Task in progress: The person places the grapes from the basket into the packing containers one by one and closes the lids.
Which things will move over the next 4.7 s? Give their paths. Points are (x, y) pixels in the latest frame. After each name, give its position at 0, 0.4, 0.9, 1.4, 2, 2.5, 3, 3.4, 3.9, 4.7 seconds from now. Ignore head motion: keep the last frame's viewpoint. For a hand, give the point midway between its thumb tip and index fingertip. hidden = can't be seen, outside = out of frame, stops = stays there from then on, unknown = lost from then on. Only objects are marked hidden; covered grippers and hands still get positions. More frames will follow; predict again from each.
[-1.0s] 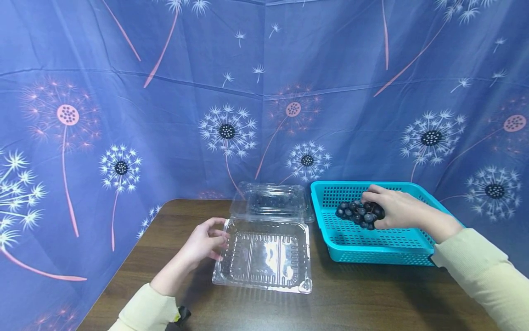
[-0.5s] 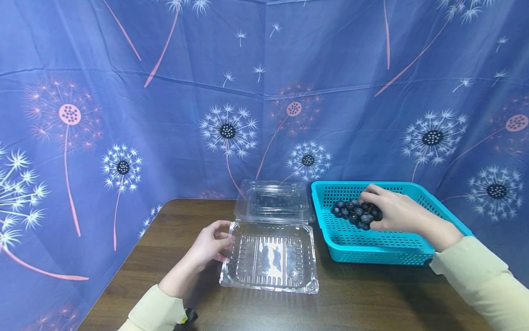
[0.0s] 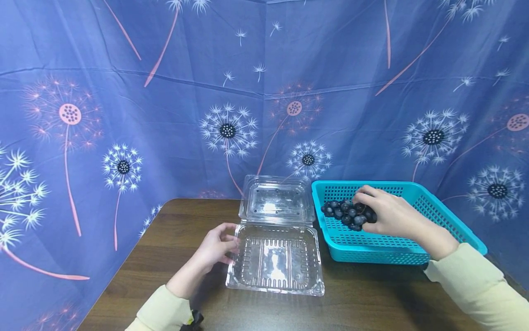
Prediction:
larger bunch of dark blue grapes: (350, 214) (341, 218) (329, 226) (316, 236) (302, 245) (289, 252) (282, 265) (282, 276) (282, 279) (286, 278)
right hand: (366, 217) (358, 220) (347, 226) (334, 235) (320, 243) (306, 250) (296, 261) (298, 272) (301, 276) (303, 271)

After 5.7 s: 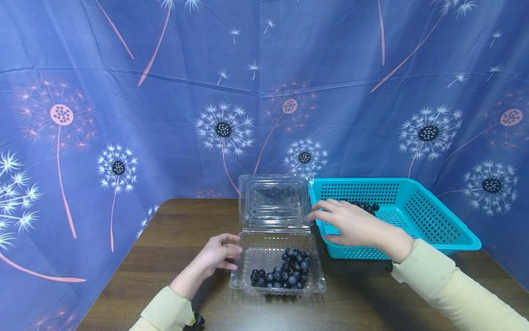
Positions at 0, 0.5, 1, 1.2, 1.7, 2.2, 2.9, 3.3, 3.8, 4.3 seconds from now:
smaller bunch of black grapes: (363, 208) (363, 208) (363, 208) (363, 208) (363, 208) (363, 208) (363, 208) (363, 208) (349, 205) (346, 208)
right hand: (321, 232) (334, 207) (342, 198) (344, 196) (348, 195) (355, 199) (356, 205) (355, 206) (353, 211) (354, 217)

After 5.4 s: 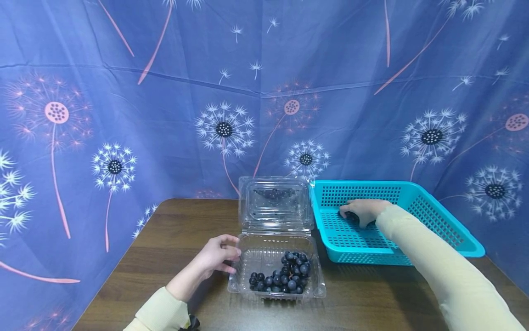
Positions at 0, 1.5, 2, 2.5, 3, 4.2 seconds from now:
smaller bunch of black grapes: (352, 216) (351, 205) (349, 201) (351, 195) (349, 191) (342, 190)
right hand: (362, 222) (358, 212) (355, 209) (356, 203) (352, 196) (341, 195)

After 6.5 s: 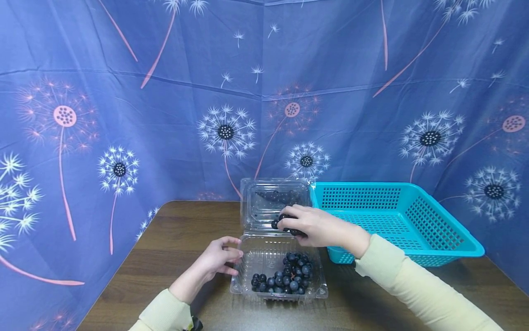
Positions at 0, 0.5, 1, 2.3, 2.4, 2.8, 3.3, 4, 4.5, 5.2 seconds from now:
smaller bunch of black grapes: (290, 225) (283, 235) (275, 243) (266, 257) (266, 257) (265, 259) (265, 261) (265, 260) (266, 258) (268, 252)
right hand: (293, 235) (284, 244) (278, 253) (266, 265) (266, 266) (265, 268) (266, 267) (270, 263) (276, 260) (290, 260)

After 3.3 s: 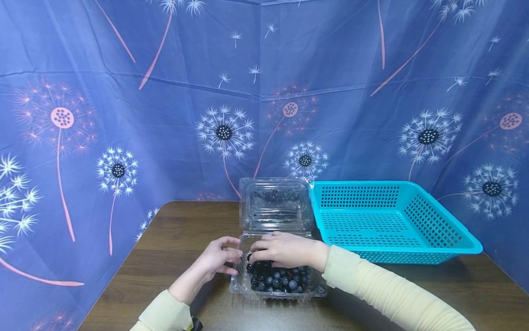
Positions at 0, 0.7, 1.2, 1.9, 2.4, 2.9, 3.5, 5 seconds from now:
right hand: (265, 268) (270, 263) (276, 261) (290, 260) (300, 263) (313, 270) (325, 276) (326, 273)

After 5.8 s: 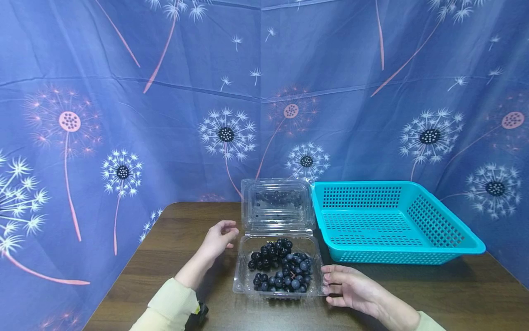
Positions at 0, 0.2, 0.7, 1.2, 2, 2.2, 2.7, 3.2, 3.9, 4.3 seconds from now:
left hand: (241, 230) (239, 222) (243, 207) (242, 198) (246, 182) (247, 181) (249, 178) (248, 179) (244, 182) (243, 185)

